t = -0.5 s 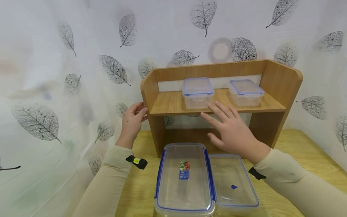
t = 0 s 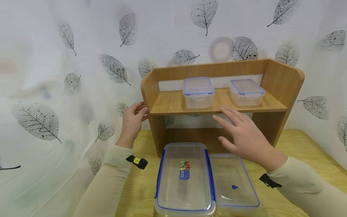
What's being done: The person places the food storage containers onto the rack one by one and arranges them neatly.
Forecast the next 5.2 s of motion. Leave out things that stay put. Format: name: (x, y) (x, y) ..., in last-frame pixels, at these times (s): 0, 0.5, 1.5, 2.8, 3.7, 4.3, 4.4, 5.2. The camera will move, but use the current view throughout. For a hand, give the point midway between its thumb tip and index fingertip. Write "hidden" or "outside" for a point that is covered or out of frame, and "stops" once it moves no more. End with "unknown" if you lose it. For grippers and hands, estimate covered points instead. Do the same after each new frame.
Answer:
medium clear food container with blue dot on lid: (233, 183) (233, 183) (233, 183) (233, 183) (233, 181) (235, 178) (236, 177) (245, 167)
right hand: (217, 127) (232, 133) (249, 153) (244, 172) (245, 173) (248, 171) (248, 170) (257, 160)

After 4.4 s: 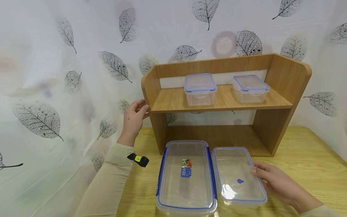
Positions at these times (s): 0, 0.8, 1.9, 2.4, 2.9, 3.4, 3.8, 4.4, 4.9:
medium clear food container with blue dot on lid: (238, 176) (247, 166) (251, 165) stops
right hand: (251, 169) (261, 158) (264, 158) (267, 155) (267, 154) (259, 169) (256, 177) (252, 185) (251, 182)

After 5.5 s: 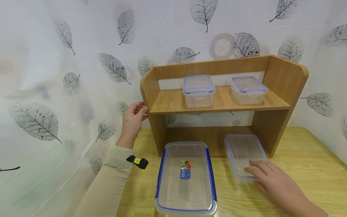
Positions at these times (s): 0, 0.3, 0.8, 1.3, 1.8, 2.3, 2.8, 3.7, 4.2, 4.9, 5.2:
medium clear food container with blue dot on lid: (248, 158) (247, 153) (245, 149) (244, 146) (246, 145) (246, 146) (245, 142) (242, 137) stops
right hand: (249, 175) (248, 169) (248, 164) (248, 160) (253, 157) (258, 162) (255, 158) (251, 152) (250, 152) (237, 157) (229, 161)

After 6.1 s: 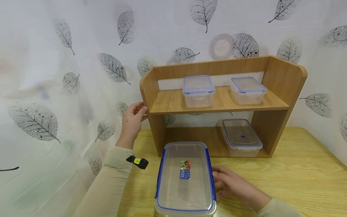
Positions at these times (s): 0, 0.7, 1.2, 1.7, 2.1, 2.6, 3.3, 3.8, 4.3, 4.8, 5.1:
large clear food container with blue clips and label: (185, 179) (185, 179) (185, 179) (185, 179) (185, 179) (186, 177) (187, 170) stops
right hand: (211, 171) (209, 170) (207, 169) (207, 169) (207, 168) (207, 168) (207, 160) (209, 159) (209, 167) (191, 198) (189, 201)

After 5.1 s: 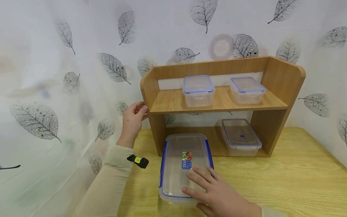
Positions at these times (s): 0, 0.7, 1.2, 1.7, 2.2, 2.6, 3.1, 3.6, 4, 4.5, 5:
large clear food container with blue clips and label: (187, 168) (188, 161) (190, 155) (190, 149) (189, 143) (189, 139) stops
right hand: (189, 199) (190, 190) (191, 180) (191, 171) (191, 162) (190, 156) (190, 159) (195, 169) (194, 166) stops

